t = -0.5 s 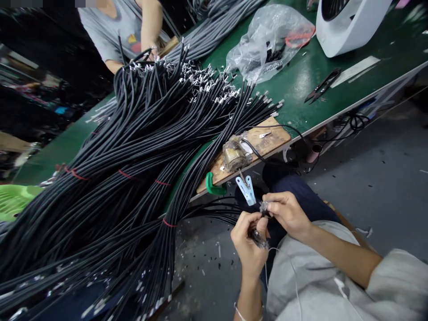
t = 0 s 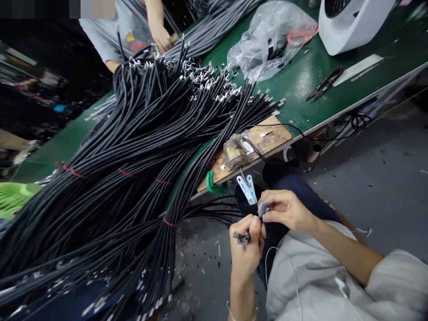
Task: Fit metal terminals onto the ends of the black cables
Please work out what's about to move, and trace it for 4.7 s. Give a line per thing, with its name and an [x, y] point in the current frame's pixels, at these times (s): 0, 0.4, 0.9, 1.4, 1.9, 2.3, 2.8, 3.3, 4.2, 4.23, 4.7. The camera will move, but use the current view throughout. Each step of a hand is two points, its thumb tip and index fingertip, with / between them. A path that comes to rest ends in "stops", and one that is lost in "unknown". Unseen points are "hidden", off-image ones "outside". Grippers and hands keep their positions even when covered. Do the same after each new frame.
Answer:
bunch of black cables: [249, 234] [244, 237] [247, 231] [245, 234] [233, 234] [238, 232] [252, 228] [254, 232] [258, 243] [258, 243] [254, 238]
left hand: [257, 217]/[262, 242] [254, 219]/[261, 240] [261, 220]/[262, 229] [261, 221]/[264, 231] [253, 217]/[252, 222] [257, 214]/[258, 218] [272, 221]/[271, 219] [272, 229]/[269, 232] [269, 230]/[272, 230] [269, 229]/[271, 229] [262, 221]/[261, 221]
right hand: [263, 221]/[260, 215] [261, 215]/[263, 218] [261, 211]/[269, 211] [263, 216]/[265, 222] [241, 176]/[245, 191] [258, 170]/[251, 188] [264, 225]/[264, 216] [260, 227]/[263, 233] [259, 209]/[272, 222] [259, 207]/[272, 220] [260, 210]/[266, 216]

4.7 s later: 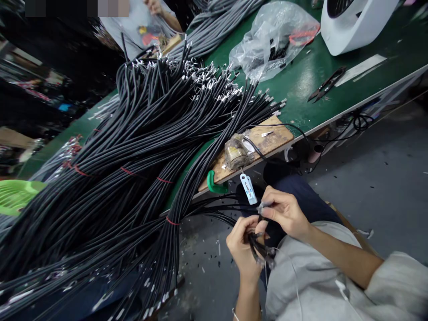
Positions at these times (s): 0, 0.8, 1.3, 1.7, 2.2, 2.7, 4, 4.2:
bunch of black cables: [253, 237] [250, 237] [244, 230] [236, 227] [233, 243] [243, 235] [252, 228] [251, 232]
left hand: [262, 221]/[261, 220] [253, 218]/[261, 235] [263, 219]/[261, 224] [253, 213]/[252, 215] [247, 225]/[252, 231] [262, 222]/[260, 228] [269, 222]/[264, 224] [262, 222]/[260, 225]
right hand: [260, 209]/[266, 216] [258, 210]/[260, 216] [255, 198]/[264, 201] [246, 171]/[242, 191] [257, 222]/[244, 216] [253, 194]/[261, 205] [261, 225]/[259, 225] [256, 211]/[265, 223]

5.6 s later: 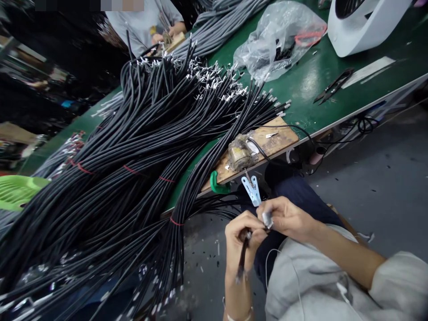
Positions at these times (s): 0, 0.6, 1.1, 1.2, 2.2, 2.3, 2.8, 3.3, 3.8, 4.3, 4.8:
bunch of black cables: [247, 236] [237, 231] [238, 227] [240, 231] [253, 236] [250, 237] [242, 243] [247, 236] [252, 239] [251, 240] [243, 238]
left hand: [265, 230]/[265, 235] [256, 217]/[252, 225] [259, 213]/[257, 220] [261, 219]/[258, 222] [260, 224]/[263, 226] [257, 222]/[263, 228] [255, 220]/[260, 241] [265, 221]/[265, 225] [266, 220]/[266, 224] [254, 216]/[261, 239] [259, 222]/[263, 230]
right hand: [268, 225]/[268, 226] [244, 179]/[255, 193] [252, 173]/[260, 193] [265, 170]/[268, 191] [263, 212]/[263, 222] [261, 213]/[261, 222] [261, 212]/[260, 215] [269, 215]/[272, 224] [270, 209]/[274, 223] [264, 205]/[261, 209] [261, 218]/[263, 222]

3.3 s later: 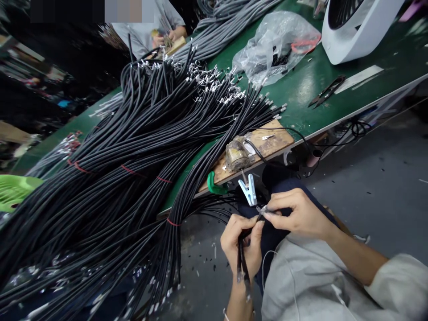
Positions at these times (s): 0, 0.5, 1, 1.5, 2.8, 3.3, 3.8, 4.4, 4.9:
bunch of black cables: [243, 235] [248, 239] [246, 239] [239, 238] [241, 233] [256, 233] [253, 235] [252, 232] [253, 231]
left hand: [260, 220]/[261, 224] [261, 220]/[262, 223] [250, 216]/[256, 238] [254, 222]/[258, 230] [261, 221]/[258, 226] [266, 230]/[267, 226] [263, 227]/[265, 226] [261, 222]/[263, 225] [262, 220]/[264, 229]
right hand: [264, 215]/[267, 223] [266, 208]/[270, 222] [259, 205]/[257, 209] [257, 217]/[258, 222] [274, 192]/[270, 195] [262, 224]/[263, 223] [263, 214]/[267, 226] [261, 212]/[262, 221] [268, 197]/[268, 200]

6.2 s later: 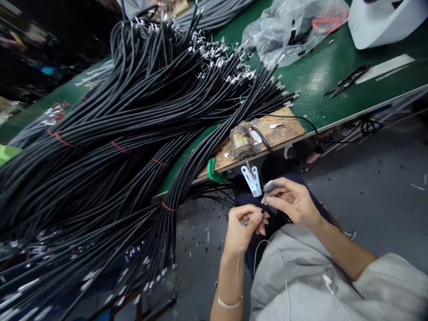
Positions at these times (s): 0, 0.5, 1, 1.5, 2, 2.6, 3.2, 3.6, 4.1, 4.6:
bunch of black cables: [253, 217] [258, 216] [255, 216] [261, 216] [255, 215] [253, 218] [252, 218] [251, 218] [251, 220] [248, 228]
left hand: [262, 211]/[265, 218] [263, 208]/[265, 213] [266, 209]/[265, 218] [267, 209]/[269, 214] [259, 207]/[263, 225] [261, 213]/[264, 220] [257, 212]/[260, 232] [254, 211]/[259, 224] stops
right hand: [269, 194]/[267, 188] [268, 198]/[272, 209] [268, 196]/[271, 211] [274, 197]/[276, 188] [272, 199]/[268, 179] [268, 207]/[266, 199] [268, 217]/[263, 200] [267, 213]/[267, 208] [265, 212]/[264, 218] [269, 190]/[272, 198]

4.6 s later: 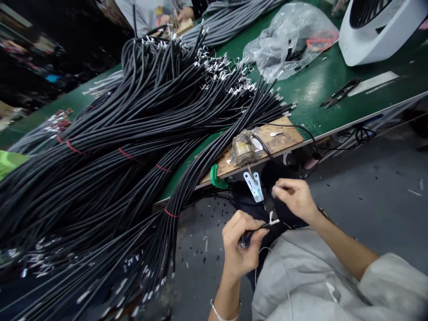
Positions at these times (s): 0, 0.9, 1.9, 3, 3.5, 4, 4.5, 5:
bunch of black cables: [251, 233] [239, 225] [262, 215] [259, 214] [260, 218] [259, 215] [252, 215] [258, 228]
left hand: [263, 224]/[264, 228] [255, 217]/[254, 222] [274, 211]/[272, 206] [261, 214]/[265, 220] [266, 215]/[267, 221] [260, 212]/[263, 230] [251, 213]/[256, 226] [264, 226]/[264, 244]
right hand: [270, 196]/[273, 203] [250, 173]/[250, 190] [262, 217]/[264, 216] [270, 204]/[275, 195] [270, 207]/[271, 201] [260, 211]/[267, 198] [260, 214]/[257, 208] [267, 219]/[268, 229]

